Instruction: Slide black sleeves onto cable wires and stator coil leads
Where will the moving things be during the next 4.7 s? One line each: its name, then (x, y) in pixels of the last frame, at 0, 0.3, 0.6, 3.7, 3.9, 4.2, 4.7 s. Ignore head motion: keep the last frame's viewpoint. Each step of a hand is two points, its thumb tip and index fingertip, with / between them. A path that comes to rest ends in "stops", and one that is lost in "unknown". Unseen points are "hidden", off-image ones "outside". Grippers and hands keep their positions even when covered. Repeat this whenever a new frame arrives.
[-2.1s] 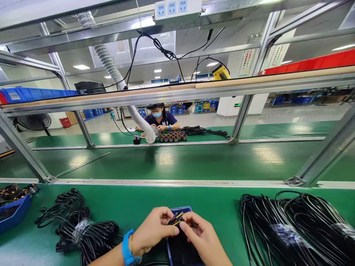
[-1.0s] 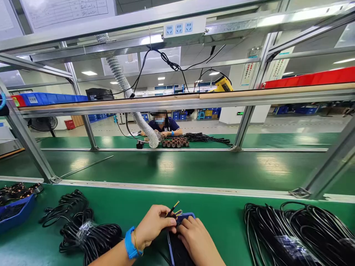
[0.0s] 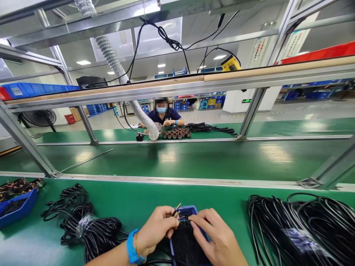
black cable ends with stripped wires: (174, 214) (174, 214) (175, 216) (167, 200) (170, 203) (174, 208) (174, 211)
left hand: (178, 224)/(177, 224) (180, 224)/(177, 225) (187, 223)/(177, 223) (176, 210)/(169, 205) (176, 212)/(170, 208) (177, 216)/(173, 216) (180, 219)/(175, 216)

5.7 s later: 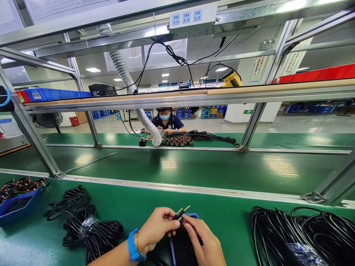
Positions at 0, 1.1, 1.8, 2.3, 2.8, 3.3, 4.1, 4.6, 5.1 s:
black cable ends with stripped wires: (177, 216) (180, 221) (180, 222) (182, 223) (182, 223) (174, 221) (172, 216) (175, 218) (179, 219)
left hand: (183, 225)/(177, 223) (182, 232)/(177, 229) (186, 235)/(178, 229) (185, 234)/(177, 231) (185, 236)/(178, 233) (179, 241)/(175, 227) (180, 240)/(174, 226) unknown
right hand: (188, 226)/(183, 216) (187, 223)/(184, 226) (185, 228)/(180, 231) (191, 227)/(190, 225) (191, 227)/(189, 227) (183, 230)/(181, 232) (180, 229)/(179, 230) unknown

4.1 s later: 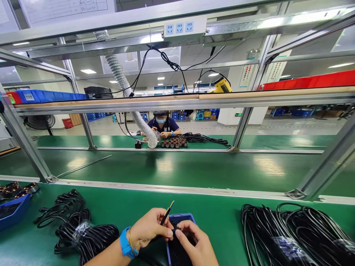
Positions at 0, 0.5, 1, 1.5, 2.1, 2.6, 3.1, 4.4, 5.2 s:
black cable ends with stripped wires: (166, 216) (169, 218) (173, 219) (172, 221) (174, 221) (173, 221) (174, 220) (174, 222) (172, 222)

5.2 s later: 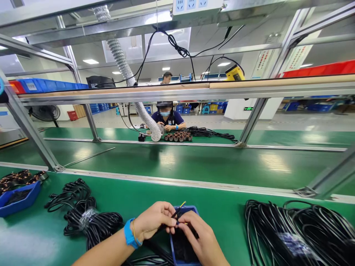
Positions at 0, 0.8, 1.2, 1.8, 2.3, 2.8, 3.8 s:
black cable ends with stripped wires: (175, 214) (180, 216) (181, 217) (182, 217) (182, 217) (182, 216) (180, 219)
left hand: (179, 225)/(175, 216) (184, 217)/(180, 219) (183, 221)/(180, 223) (186, 222)/(181, 223) (186, 223)/(182, 223) (186, 219)/(181, 220) (181, 222)/(179, 224)
right hand: (181, 225)/(178, 227) (181, 219)/(179, 224) (189, 217)/(185, 218) (190, 216)/(187, 217) (191, 214)/(189, 218) (187, 217)/(183, 220) (196, 226)/(186, 218)

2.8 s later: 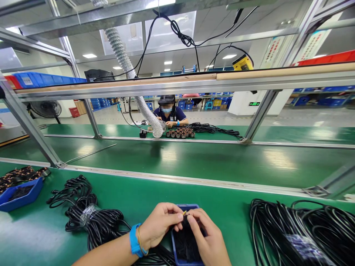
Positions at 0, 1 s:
right hand: (189, 216)/(185, 218) (198, 225)/(188, 216)

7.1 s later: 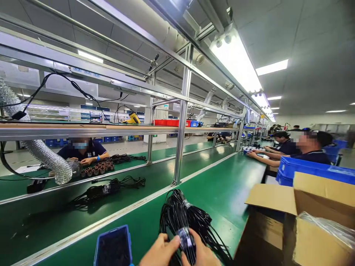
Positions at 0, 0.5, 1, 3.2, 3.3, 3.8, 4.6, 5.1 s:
black cable bundle wrapped in plastic: (185, 239) outside hidden hidden hidden hidden hidden hidden

